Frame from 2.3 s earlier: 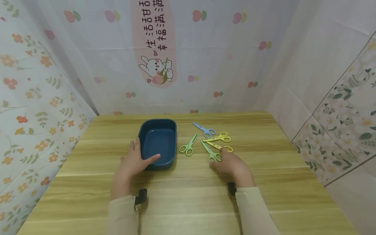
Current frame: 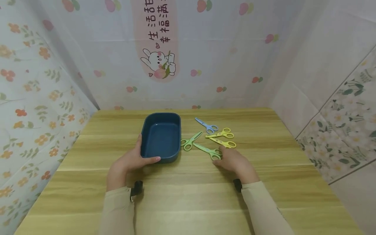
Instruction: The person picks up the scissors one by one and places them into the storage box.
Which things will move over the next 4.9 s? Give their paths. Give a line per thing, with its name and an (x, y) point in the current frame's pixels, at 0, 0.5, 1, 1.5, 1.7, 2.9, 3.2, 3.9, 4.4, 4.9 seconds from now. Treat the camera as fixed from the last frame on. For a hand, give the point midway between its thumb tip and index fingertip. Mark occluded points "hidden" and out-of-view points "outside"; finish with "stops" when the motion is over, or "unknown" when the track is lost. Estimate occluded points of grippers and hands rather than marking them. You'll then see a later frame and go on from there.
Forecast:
green scissors: (209, 151) (212, 152) (211, 137) (188, 125) (180, 125) (167, 146) (167, 147) (165, 149) stops
right hand: (218, 155) (219, 158) (217, 139) (195, 125) (188, 126) (173, 151) (173, 151) (174, 140) (185, 126) (208, 122)

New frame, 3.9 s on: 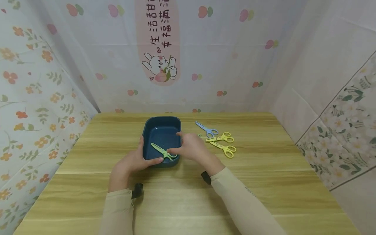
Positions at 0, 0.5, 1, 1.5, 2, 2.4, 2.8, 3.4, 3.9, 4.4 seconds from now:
right hand: (174, 143) (186, 129) (208, 126) (229, 137) (231, 145) (230, 148) (230, 149) (231, 152) (230, 151) (232, 142)

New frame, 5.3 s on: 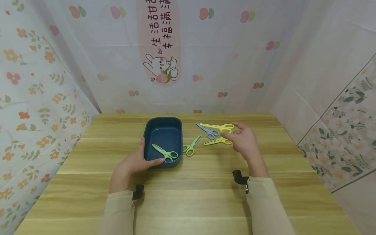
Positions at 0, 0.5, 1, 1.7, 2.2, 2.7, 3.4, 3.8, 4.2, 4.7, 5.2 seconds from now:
yellow scissors: (219, 127) (196, 127) (175, 142) (171, 149) (172, 145) (161, 149) stops
right hand: (227, 128) (205, 127) (182, 141) (180, 147) (176, 148) (176, 146) (182, 137) (199, 131) (219, 132) (230, 135) (230, 135)

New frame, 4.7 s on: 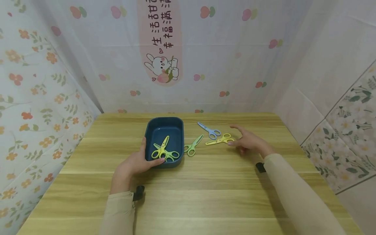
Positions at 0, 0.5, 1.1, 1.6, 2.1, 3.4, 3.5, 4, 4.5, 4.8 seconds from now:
yellow scissors: (221, 140) (221, 140) (221, 140) (221, 140) (221, 141) (218, 147) (218, 145) (208, 135) (192, 127) (185, 126)
right hand: (231, 135) (232, 135) (229, 140) (228, 140) (229, 140) (227, 144) (226, 142) (218, 133) (201, 128) (193, 127)

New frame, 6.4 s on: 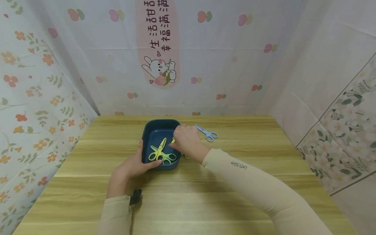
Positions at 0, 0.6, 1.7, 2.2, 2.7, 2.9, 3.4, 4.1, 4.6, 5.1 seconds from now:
yellow scissors: (173, 140) (172, 141) (170, 144) (168, 145) stops
right hand: (178, 145) (178, 147) (176, 151) (174, 150) (177, 141) (181, 137) (197, 132) (213, 130) (212, 132) (212, 136)

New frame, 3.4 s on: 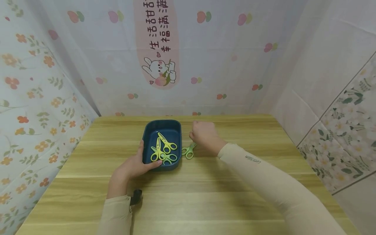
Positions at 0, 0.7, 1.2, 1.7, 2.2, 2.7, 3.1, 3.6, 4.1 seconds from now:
light blue scissors: (207, 133) (207, 133) (206, 132) (206, 132) (205, 133) (206, 133) (206, 133) (211, 131) (210, 126)
right hand: (197, 132) (214, 130) (213, 132) (212, 136) (213, 138) (213, 138) (213, 140) (215, 138) (215, 131)

